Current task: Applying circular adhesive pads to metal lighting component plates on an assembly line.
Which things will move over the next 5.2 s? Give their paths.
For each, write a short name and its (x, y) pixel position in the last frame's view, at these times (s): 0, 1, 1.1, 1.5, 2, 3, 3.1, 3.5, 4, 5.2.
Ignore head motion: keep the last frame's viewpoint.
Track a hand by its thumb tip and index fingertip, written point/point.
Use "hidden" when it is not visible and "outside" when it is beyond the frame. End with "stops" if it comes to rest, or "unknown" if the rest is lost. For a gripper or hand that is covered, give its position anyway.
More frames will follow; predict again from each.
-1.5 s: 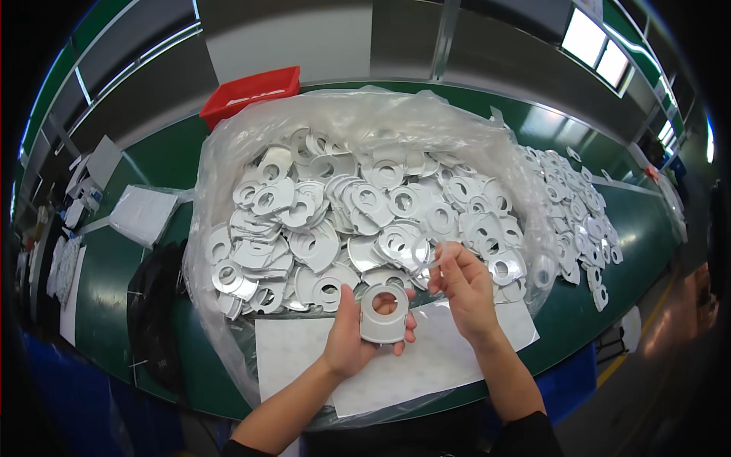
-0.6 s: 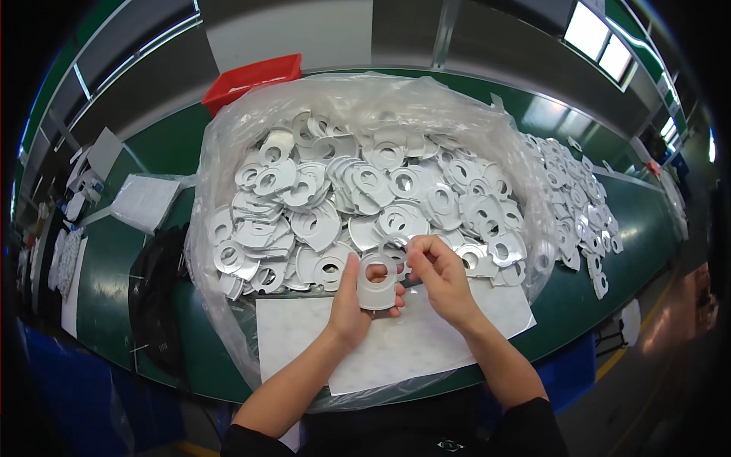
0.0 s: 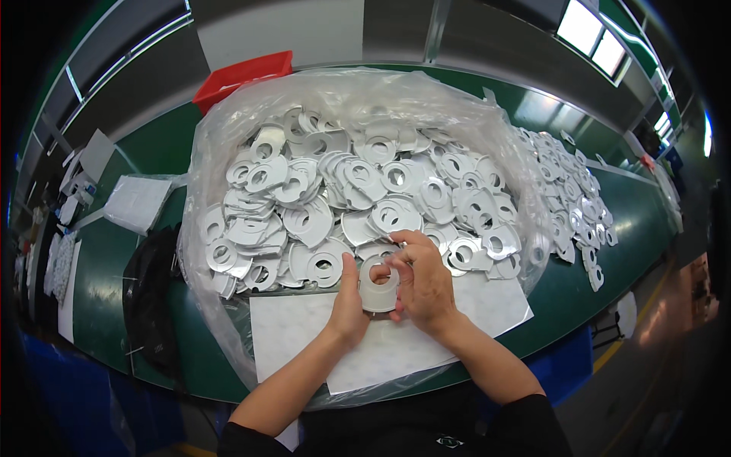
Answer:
clear circular adhesive pad: (385, 260) (375, 262) (374, 263) (373, 267) (374, 267) (374, 268) (376, 269) (382, 275) (385, 276) hidden
right hand: (395, 270)/(402, 258) (396, 262)/(395, 263) (392, 268)/(392, 269) (392, 270)/(392, 272) (391, 271)/(390, 270) (396, 267)/(397, 250) (395, 269)/(390, 255) (395, 267)/(400, 269) (387, 280)/(417, 269) (384, 291)/(377, 277)

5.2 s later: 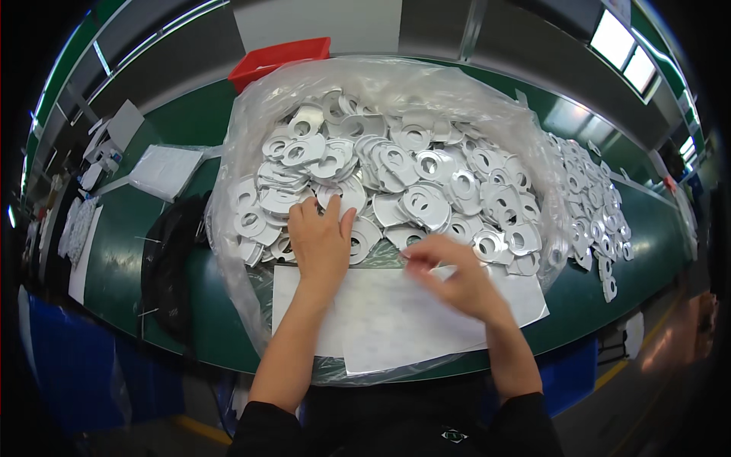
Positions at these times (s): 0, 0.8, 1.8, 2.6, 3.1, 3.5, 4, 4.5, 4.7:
clear circular adhesive pad: hidden hidden (371, 317) (449, 218) (401, 240) (394, 243) stops
left hand: (351, 213)/(336, 198) (360, 214)/(328, 181) (387, 238)/(402, 244) (363, 226)/(423, 242) (362, 223)/(412, 242) (363, 222)/(408, 246) (364, 221)/(407, 248) (387, 238)/(406, 249) (395, 251)/(406, 250)
right hand: (413, 272)/(408, 258) (365, 311)/(363, 295) (382, 341)/(387, 331) (470, 220)/(456, 220) (421, 242)/(421, 245) (411, 249)/(411, 250) stops

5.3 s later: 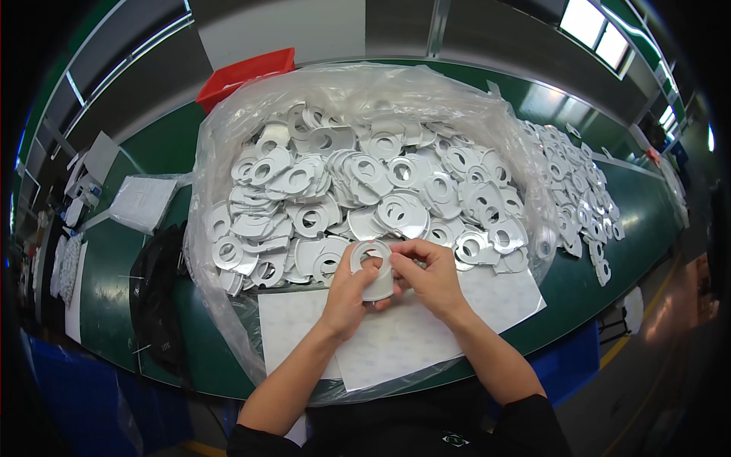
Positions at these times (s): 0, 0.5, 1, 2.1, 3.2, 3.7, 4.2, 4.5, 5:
metal plate with round hole: (372, 272) (388, 283) (380, 281) hidden hidden hidden hidden hidden hidden
clear circular adhesive pad: (371, 259) (389, 267) (382, 270) hidden hidden hidden hidden hidden hidden
white adhesive backing sheet: (439, 328) (439, 328) (439, 328) (439, 328) (439, 328) (439, 328) (445, 333) (345, 282) (193, 440)
left hand: (372, 269)/(379, 248) (377, 262)/(393, 247) (342, 243)/(389, 247) (396, 266)/(408, 264) (274, 212)/(297, 197) (351, 331)/(336, 275) (347, 342)/(305, 269) (207, 321)/(208, 296) (181, 448)/(180, 447)
right hand: (392, 258)/(388, 255) (394, 258)/(409, 271) (392, 278)/(414, 275) (488, 257)/(484, 224) (477, 239)/(482, 217) (459, 252)/(462, 228) (562, 333)/(562, 330) (597, 298)/(583, 274) (519, 300)/(514, 287)

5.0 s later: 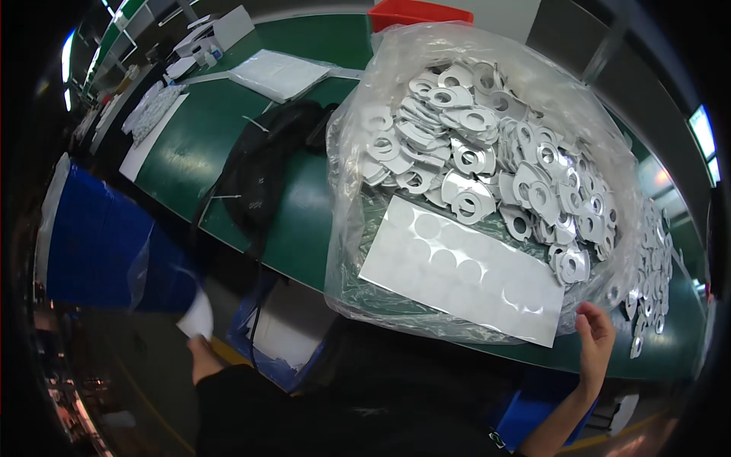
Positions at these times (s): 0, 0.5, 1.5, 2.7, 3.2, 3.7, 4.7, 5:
clear plastic bag of metal plates: (485, 177) (485, 177) (485, 177) (480, 155) (492, 165) (501, 172) (515, 177) (515, 177)
left hand: (181, 320)/(180, 319) (179, 298)/(177, 307) (387, 72)/(367, 37) (526, 292)/(546, 260) (484, 150)/(496, 128) (505, 205)/(526, 164) (523, 227)/(528, 205) (505, 248)/(510, 224)
right hand: (582, 317)/(583, 305) (557, 319)/(569, 297) (513, 149)/(518, 127) (580, 67)/(571, 64) (569, 205)/(593, 168) (541, 248)/(558, 172) (542, 279)/(546, 264) (539, 280)/(546, 264)

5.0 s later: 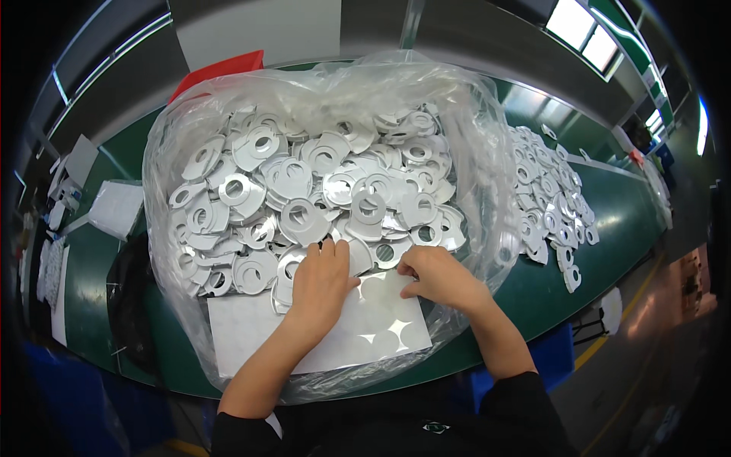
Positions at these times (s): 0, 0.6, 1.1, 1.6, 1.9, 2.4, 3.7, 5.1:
metal plate with round hole: (354, 255) (359, 255) (356, 248) (363, 253) (367, 260) (366, 262) (364, 263) (368, 272)
clear circular adhesive pad: hidden hidden hidden (401, 289) (395, 249) (368, 250) (364, 252) (371, 262)
left hand: (351, 283)/(340, 262) (343, 255)/(343, 244) (317, 233)/(348, 242) (338, 235)/(362, 250) (334, 237)/(375, 248) (337, 237)/(380, 254) (338, 238)/(377, 255) (330, 238)/(382, 266)
right hand: (407, 293)/(408, 274) (405, 293)/(404, 272) (408, 293)/(405, 273) (414, 308)/(416, 300) (404, 260)/(404, 259) (382, 248)/(379, 253) (381, 254)/(381, 240) (384, 268)/(398, 259)

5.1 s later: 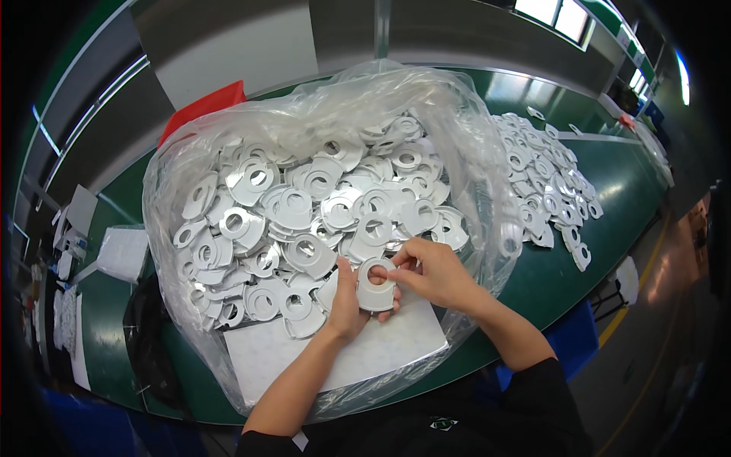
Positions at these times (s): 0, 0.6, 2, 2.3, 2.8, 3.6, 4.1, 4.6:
clear circular adhesive pad: hidden hidden hidden (422, 318) (388, 255) (370, 268) (370, 270) hidden
left hand: (334, 257)/(389, 276) (369, 302)/(355, 277) (338, 256)/(380, 259) (338, 255)/(381, 256) (354, 264)/(380, 263) unknown
right hand: (391, 279)/(403, 267) (503, 178)/(497, 171) (428, 322)/(426, 306) (438, 330)/(440, 321) (398, 255)/(400, 259) (384, 268)/(388, 270) (384, 269)/(388, 272) unknown

